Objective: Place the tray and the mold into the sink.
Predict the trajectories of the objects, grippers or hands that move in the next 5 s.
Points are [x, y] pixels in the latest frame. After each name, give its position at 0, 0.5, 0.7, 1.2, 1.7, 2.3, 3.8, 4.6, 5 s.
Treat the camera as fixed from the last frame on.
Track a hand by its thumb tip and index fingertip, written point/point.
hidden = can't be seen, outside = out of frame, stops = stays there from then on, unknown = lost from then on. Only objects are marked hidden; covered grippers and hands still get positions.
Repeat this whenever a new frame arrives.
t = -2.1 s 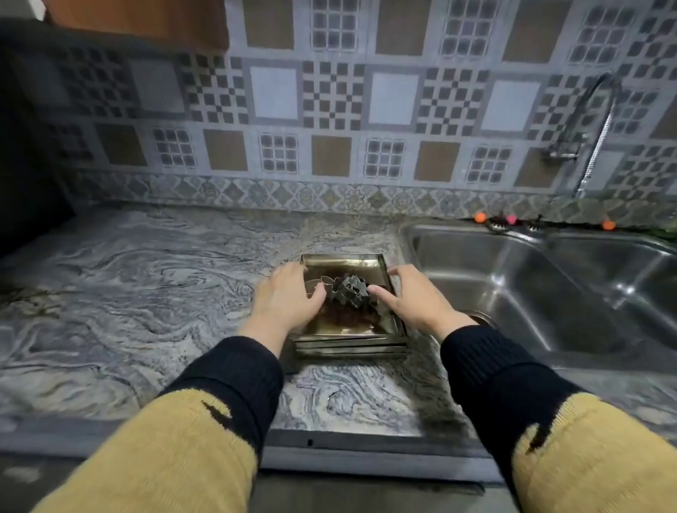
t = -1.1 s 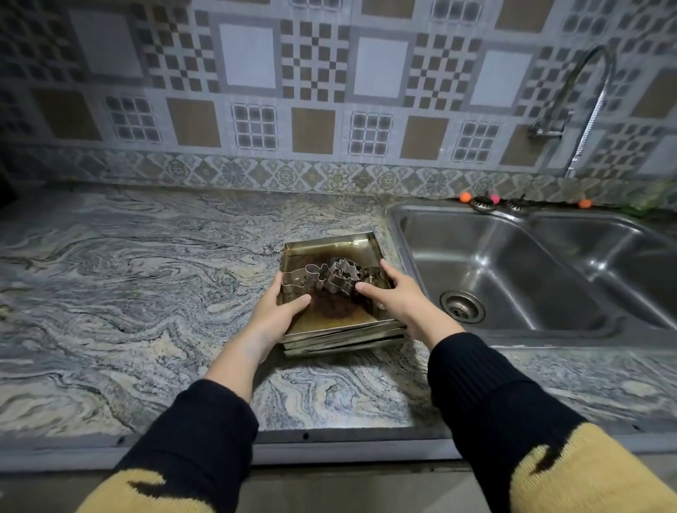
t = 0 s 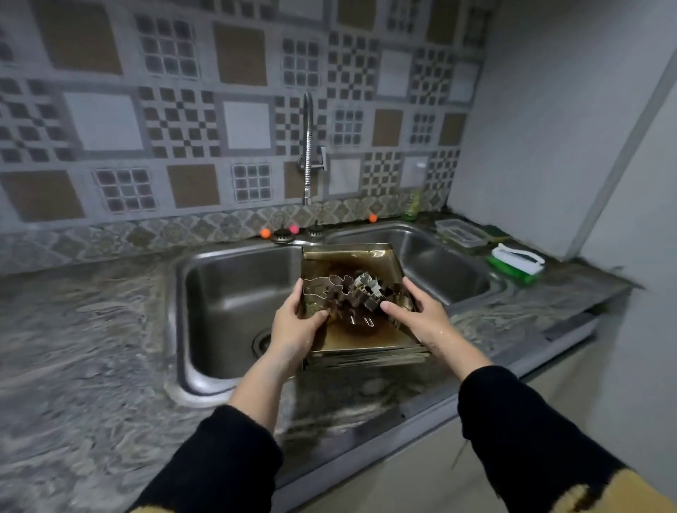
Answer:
stained metal baking tray: [357, 299] [411, 271] [410, 268] [398, 285] [400, 297] [402, 304] stops
bunch of metal cookie molds: [350, 293] [411, 261] [407, 258] [401, 272] [403, 283] [408, 287] [391, 268] [360, 268] [362, 276]
left hand: [326, 313]/[304, 276] [392, 275]/[372, 251] [392, 269]/[373, 251] [393, 279]/[377, 269] [398, 296]/[386, 279] [405, 296]/[396, 275] [385, 271]/[382, 269] [363, 269]/[352, 261] [389, 291]/[370, 283]
right hand: [379, 304]/[401, 275] [433, 268]/[447, 253] [429, 262]/[440, 250] [418, 271]/[422, 267] [418, 288]/[418, 277] [416, 294]/[406, 273] [392, 273]/[388, 269] [367, 261]/[366, 258] [403, 279]/[401, 271]

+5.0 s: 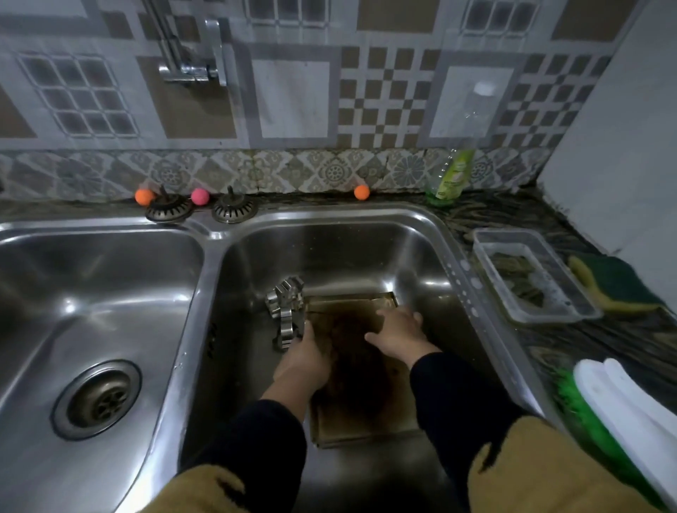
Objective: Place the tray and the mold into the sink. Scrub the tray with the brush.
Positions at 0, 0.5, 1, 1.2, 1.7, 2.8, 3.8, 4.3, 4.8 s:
stained metal baking tray: [358, 368] [357, 358] [367, 348] [365, 340] [387, 341] [399, 290] [408, 269] [414, 290] [394, 302]
white scrub brush with green bristles: [624, 423] [624, 423] [624, 423] [624, 423] [591, 412] [510, 268] [446, 236] [413, 218] [361, 208]
left hand: [328, 349]/[308, 318] [320, 343]/[302, 305] [331, 321]/[326, 284] [333, 311]/[328, 278] [353, 309]/[344, 275] [349, 269]/[332, 229] [347, 246]/[335, 200] [370, 263]/[362, 220] [350, 266]/[341, 221]
right hand: [366, 331]/[377, 308] [371, 350]/[380, 324] [403, 331]/[410, 304] [497, 326]/[498, 297] [591, 399]/[606, 337] [502, 247]/[521, 205] [436, 216]/[469, 166] [402, 194]/[433, 143] [350, 173]/[371, 126]

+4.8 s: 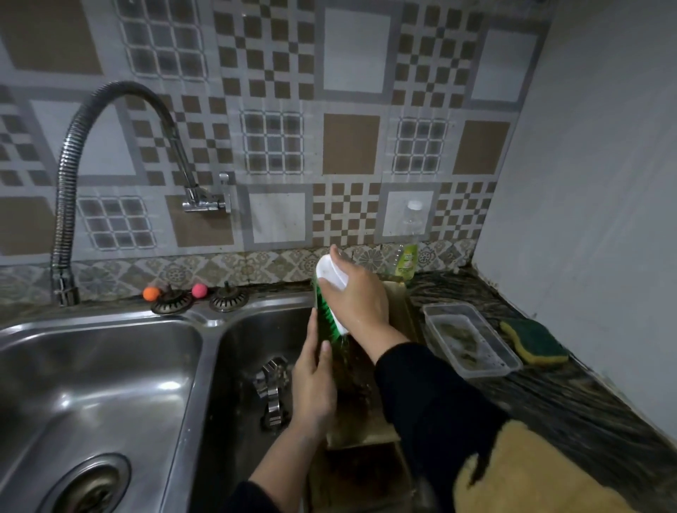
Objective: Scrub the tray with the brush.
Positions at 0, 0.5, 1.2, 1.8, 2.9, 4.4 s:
stained metal baking tray: [362, 368] [351, 366] [328, 346] [302, 350] [339, 338] [229, 358]
white scrub brush with green bristles: [332, 296] [328, 311] [353, 267] [385, 310] [346, 277] hidden
left hand: [326, 341]/[318, 307] [315, 343]/[307, 308] [310, 338]/[288, 311] [269, 335]/[238, 308] [299, 315]/[281, 287] [199, 343]/[171, 311]
right hand: [322, 273]/[335, 241] [323, 291]/[340, 256] [339, 268]/[368, 233] [371, 291]/[395, 257] [340, 261]/[361, 217] [270, 241]/[258, 260]

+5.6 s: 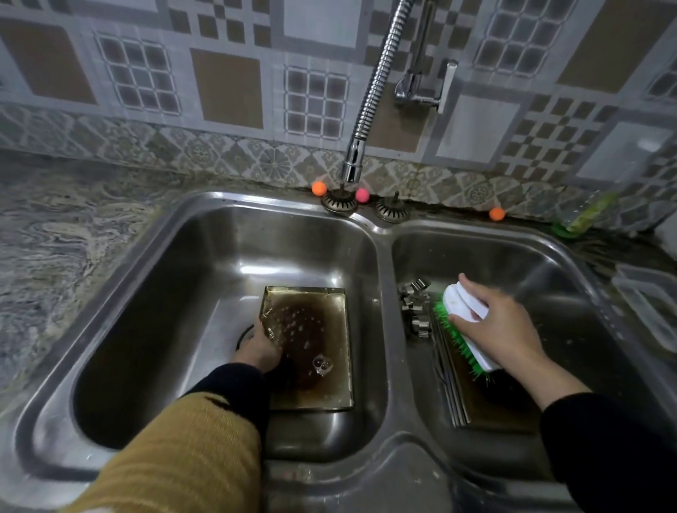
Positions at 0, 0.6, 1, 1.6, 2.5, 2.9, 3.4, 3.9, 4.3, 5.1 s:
stained metal baking tray: [492, 386] [492, 386] [494, 369] [495, 360] [535, 296] [542, 301] [540, 291] [569, 297] [544, 291] [538, 298]
white scrub brush with green bristles: [465, 328] [577, 343] outside [654, 301] [544, 298] [539, 229] [556, 245] [599, 269] [593, 323] [625, 210]
left hand: [292, 336]/[277, 326] [444, 303]/[439, 288] [481, 377]/[471, 366] [483, 367]/[463, 318] [505, 296]/[495, 258] [505, 306]/[506, 255] [513, 299]/[504, 253] [537, 310]/[539, 254] [525, 306]/[523, 253] [529, 272]/[490, 242]
right hand: [449, 315]/[460, 274] [546, 339]/[566, 306] [676, 287]/outside [645, 308]/[659, 272] [539, 310]/[549, 260] [533, 223]/[563, 182] [551, 235]/[576, 197] [596, 257]/[623, 224] [585, 312]/[612, 279] [606, 214]/[632, 176]

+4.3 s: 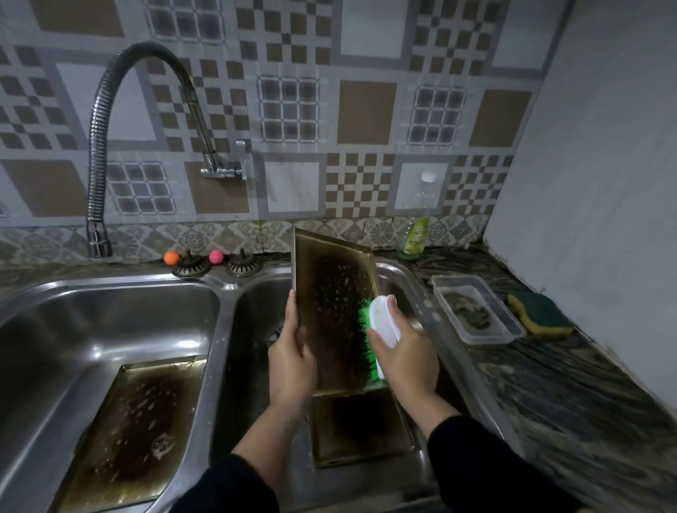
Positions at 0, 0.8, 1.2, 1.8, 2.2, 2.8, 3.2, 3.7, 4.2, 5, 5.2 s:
stained metal baking tray: [338, 315] [325, 323] [322, 327] [351, 317] [316, 294] [321, 299] [311, 306] [334, 276] [282, 317] [153, 419] [158, 432]
white scrub brush with green bristles: [380, 335] [350, 238] [384, 254] [335, 261] [338, 315] [367, 287] [365, 330] [369, 233] [314, 194] [286, 326] [289, 349]
left hand: [309, 334]/[295, 288] [299, 303]/[280, 282] [291, 299]/[263, 274] [317, 273]/[298, 243] [283, 256]/[260, 231] [285, 260]/[263, 233] [283, 270]/[260, 242] [337, 299]/[306, 252] [253, 288]/[225, 262] [123, 401]/[96, 381] [130, 419]/[103, 402]
right hand: [369, 327]/[390, 293] [329, 245]/[354, 210] [358, 261]/[372, 225] [326, 254]/[350, 211] [325, 318]/[349, 270] [356, 282]/[378, 247] [353, 324]/[371, 290] [329, 235]/[341, 223] [312, 197]/[299, 214] [272, 322]/[279, 298] [281, 350]/[284, 318]

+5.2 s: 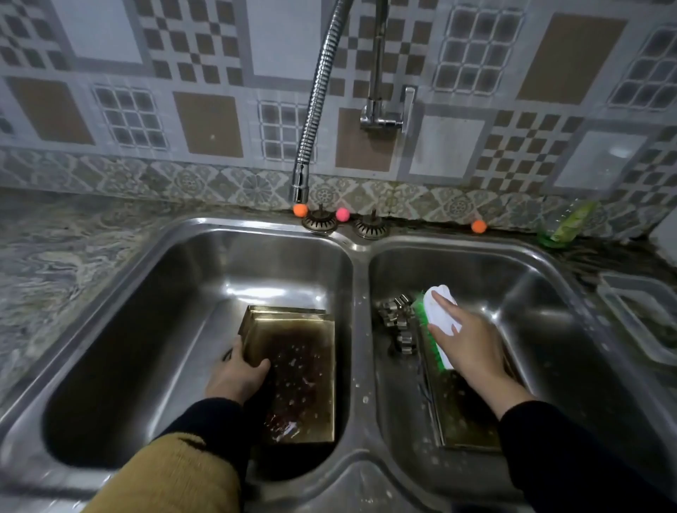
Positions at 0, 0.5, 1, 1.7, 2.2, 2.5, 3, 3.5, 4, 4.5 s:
stained metal baking tray: [288, 376] [286, 386] [275, 362] stops
stained metal baking tray: [468, 397] [468, 397] [468, 397] [475, 387] [474, 390] [480, 387] [493, 378] [520, 316] [510, 295] [538, 276]
white scrub brush with green bristles: [439, 326] [451, 348] [511, 361] [648, 314] [648, 316] [646, 285] [521, 339] [508, 239] [518, 227] [577, 225]
left hand: [271, 360]/[242, 337] [262, 372]/[242, 363] [363, 302]/[355, 300] [450, 387]/[436, 361] [441, 395]/[429, 382] [453, 381]/[429, 365] [457, 358]/[447, 329] [477, 308]/[473, 258] [472, 294]/[469, 241] [494, 284]/[489, 228]
right hand: [430, 326]/[433, 293] [442, 347]/[441, 312] [498, 356]/[497, 313] [634, 300]/[639, 271] [635, 299]/[641, 271] [627, 268]/[633, 235] [511, 327]/[513, 291] [500, 233]/[516, 195] [516, 210]/[532, 177] [578, 206]/[596, 180]

